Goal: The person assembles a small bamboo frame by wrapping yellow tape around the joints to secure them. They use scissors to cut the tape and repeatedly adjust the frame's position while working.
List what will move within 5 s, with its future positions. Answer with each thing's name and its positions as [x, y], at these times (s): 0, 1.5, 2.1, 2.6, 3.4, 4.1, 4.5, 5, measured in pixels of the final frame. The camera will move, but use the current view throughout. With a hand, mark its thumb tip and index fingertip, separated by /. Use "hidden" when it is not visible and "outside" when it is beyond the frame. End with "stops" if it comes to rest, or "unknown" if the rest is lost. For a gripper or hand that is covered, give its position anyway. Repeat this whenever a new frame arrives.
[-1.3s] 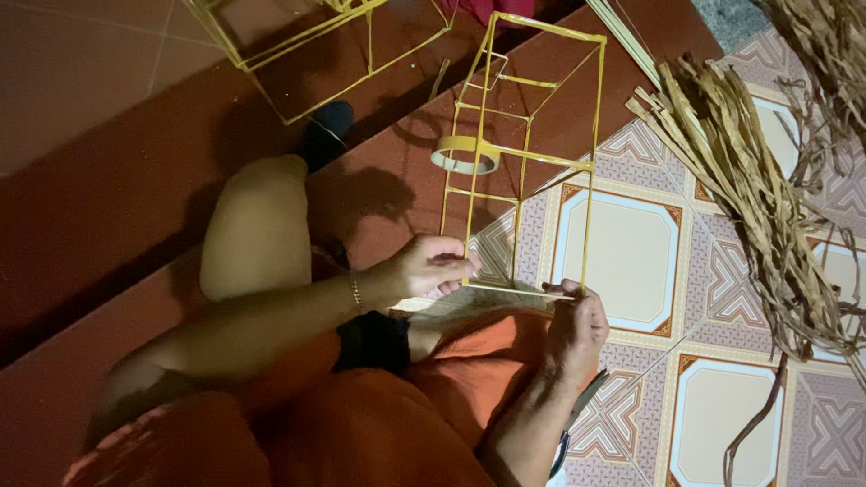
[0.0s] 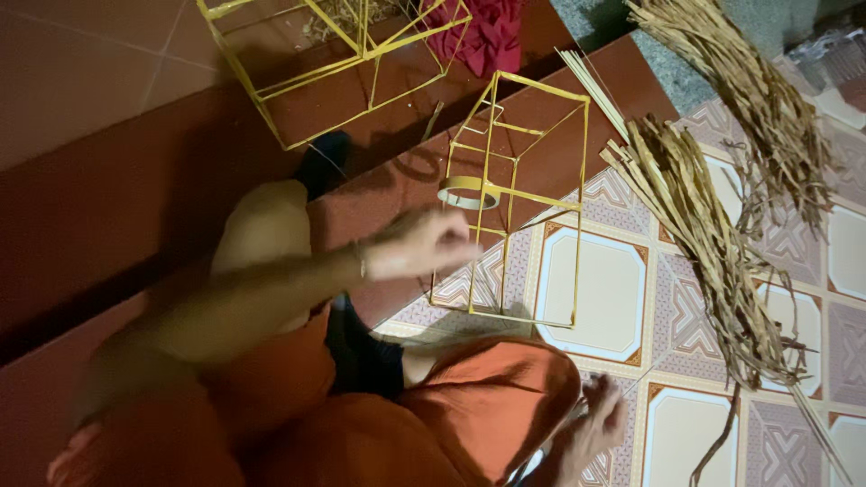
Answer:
roll of yellow tape: [468, 192] [449, 196] hidden hidden hidden [438, 207] [439, 206] hidden
black scissors: [552, 440] [621, 439] [527, 306] [510, 259] [505, 240] [609, 275] [642, 400] [586, 423]
left hand: [474, 255]/[457, 244] [484, 179]/[480, 184] [491, 178]/[489, 180] [498, 184]/[489, 181] [498, 182]/[492, 184] [479, 191]/[473, 191] [483, 194]/[478, 190] [484, 203]/[482, 206]
right hand: [617, 388]/[603, 378] [657, 432]/[632, 389] [601, 318]/[512, 294] [565, 245]/[497, 252] [545, 223]/[500, 244] [679, 296]/[606, 259] [664, 383]/[646, 383] [608, 392]/[604, 398]

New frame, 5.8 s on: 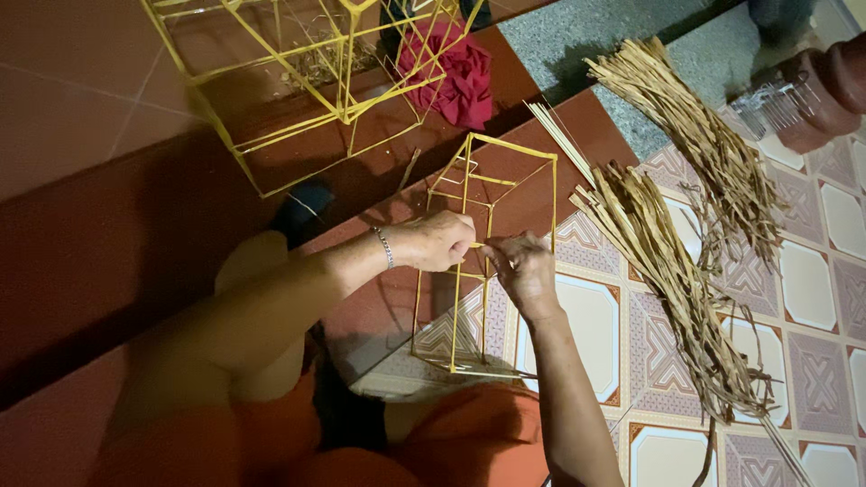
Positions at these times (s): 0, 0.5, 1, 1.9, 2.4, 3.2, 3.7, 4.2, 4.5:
small yellow bamboo frame: [487, 254] [488, 257] [489, 258] [489, 254] [491, 252] [527, 228] [534, 228] stops
roll of yellow tape: hidden [425, 263] [421, 266] [424, 274] [423, 270] [428, 293] [470, 352] [484, 351] [512, 363]
left hand: [457, 254]/[450, 252] [457, 254]/[450, 255] [455, 264]/[448, 258] [463, 267]/[456, 261] [456, 263]/[448, 256] [456, 286]/[459, 286] [478, 343]/[486, 349] [486, 358]/[497, 345] [492, 379]/[500, 375]
right hand: [486, 247]/[490, 244] [491, 248]/[489, 228] [525, 254]/[549, 236] [534, 250]/[534, 242] [568, 324]/[553, 316] [571, 313]/[551, 304] [513, 360]/[514, 347] [521, 365]/[518, 367] [560, 363]/[560, 368]

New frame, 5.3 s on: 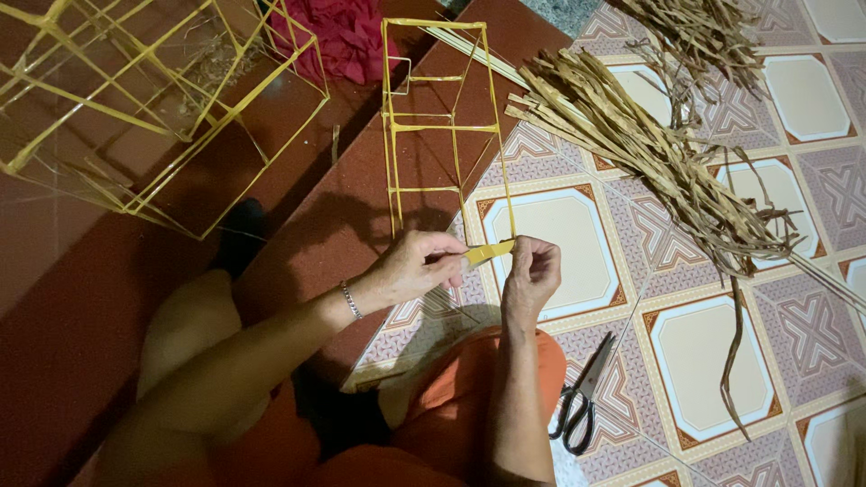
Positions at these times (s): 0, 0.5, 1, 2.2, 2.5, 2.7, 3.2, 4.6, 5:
roll of yellow tape: [449, 258] [425, 264] hidden hidden hidden hidden hidden [356, 246] [356, 246]
left hand: [461, 262]/[470, 261] [439, 263]/[441, 262] [396, 249]/[368, 256] [409, 256]/[398, 253] [408, 258]/[393, 254] [410, 258]/[397, 252] [400, 259]/[402, 256] [476, 249]/[480, 240] [499, 241]/[491, 248]
right hand: [523, 243]/[524, 247] [522, 242]/[539, 233] [515, 239]/[529, 235] [498, 245]/[492, 245] [492, 239]/[494, 246] [498, 236]/[488, 237] [513, 240]/[508, 211] [515, 235]/[494, 224] [514, 233]/[494, 223]

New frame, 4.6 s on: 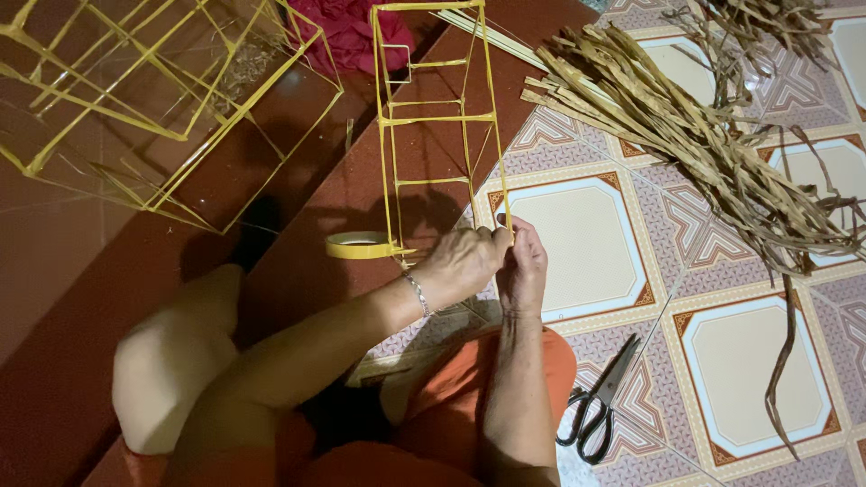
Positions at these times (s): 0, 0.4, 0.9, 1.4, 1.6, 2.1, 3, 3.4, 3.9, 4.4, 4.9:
left hand: [485, 245]/[491, 236] [507, 238]/[500, 244] [496, 241]/[499, 233] [516, 235]/[507, 257] [509, 235]/[500, 257] [452, 253]/[453, 243] [380, 259]/[383, 256] [384, 256]/[395, 247] [367, 234]/[364, 241] [389, 253]/[376, 249] [390, 249]/[380, 232]

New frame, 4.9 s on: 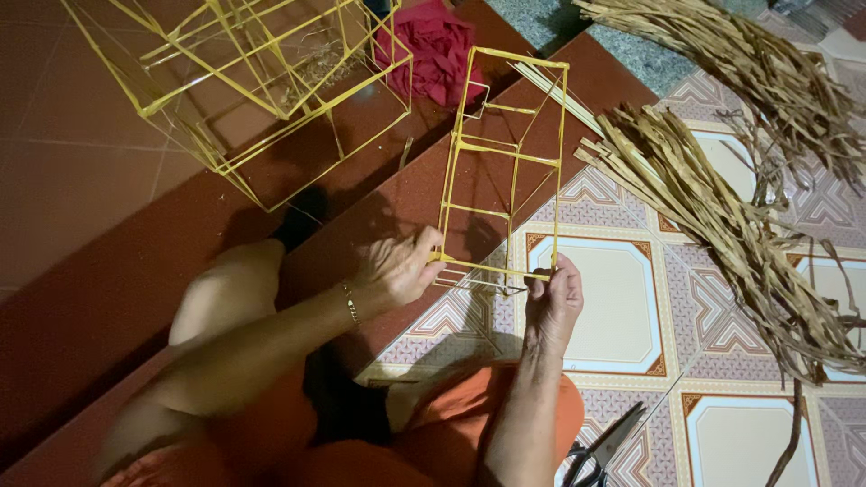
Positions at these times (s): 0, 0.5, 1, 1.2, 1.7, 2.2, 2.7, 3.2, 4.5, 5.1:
small yellow bamboo frame: [502, 169] [500, 165] [489, 164] [487, 164] [491, 161] [481, 165] [482, 166] [484, 156] stops
black scissors: [599, 450] [599, 450] [599, 450] [602, 444] [607, 432] [613, 442] [550, 389] [458, 338] [433, 302] [620, 371]
left hand: [439, 263]/[434, 246] [431, 265]/[440, 259] [464, 261]/[446, 261] [459, 250]/[470, 231] [451, 241]/[453, 233] [454, 245]/[439, 242] [445, 240]/[442, 241] [448, 241]/[442, 242] [437, 254]/[432, 256] [444, 268]/[438, 268]
right hand: [565, 273]/[555, 257] [565, 272]/[555, 258] [608, 316]/[583, 293] [614, 388]/[612, 388] [576, 458]/[597, 458] [612, 434]/[623, 438] [569, 392]/[571, 397] [487, 344]/[490, 342] [456, 307]/[452, 295] [618, 381]/[648, 371]

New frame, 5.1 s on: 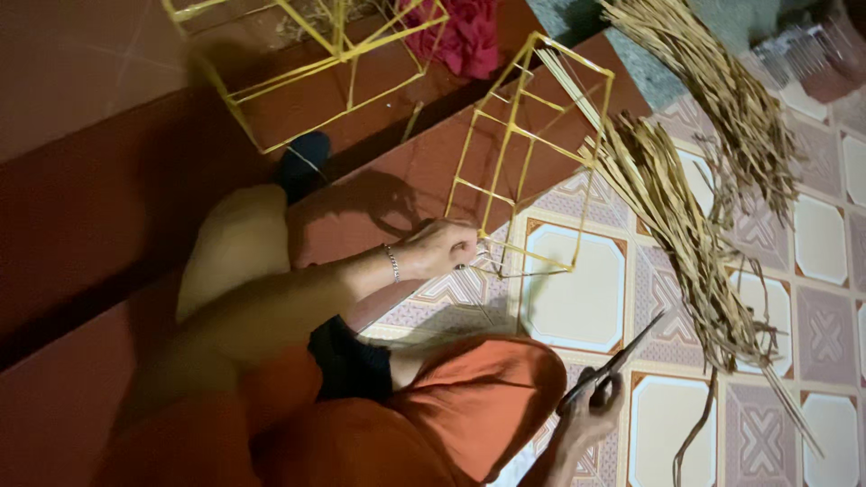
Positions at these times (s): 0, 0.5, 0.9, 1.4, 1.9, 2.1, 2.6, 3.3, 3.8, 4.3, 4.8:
small yellow bamboo frame: [528, 157] [534, 171] [522, 231] [539, 194] [550, 213] [548, 215] [557, 221] stops
roll of yellow tape: hidden hidden hidden [484, 215] [450, 192] [454, 220] [490, 252] [485, 252] [453, 228] [483, 193] [473, 197]
black scissors: [606, 371] [566, 421] hidden hidden hidden hidden [620, 427] [620, 427] hidden hidden hidden
left hand: [467, 254]/[462, 253] [502, 231]/[495, 228] [543, 273]/[539, 271] [511, 185]/[504, 182] [461, 154]/[466, 154] [473, 194]/[479, 192] [498, 253]/[506, 252] [487, 271]/[509, 227] [476, 235]/[495, 199] [536, 187]/[527, 154] [536, 189]/[524, 180]
right hand: [593, 378]/[615, 373] [546, 428]/[564, 429] [568, 338]/[619, 315] [589, 256]/[575, 254] [670, 286]/[642, 279] [655, 290]/[632, 276] [544, 285]/[558, 260] [537, 258]/[540, 261] [571, 228]/[578, 234] [634, 199]/[634, 202] [615, 195]/[624, 198]

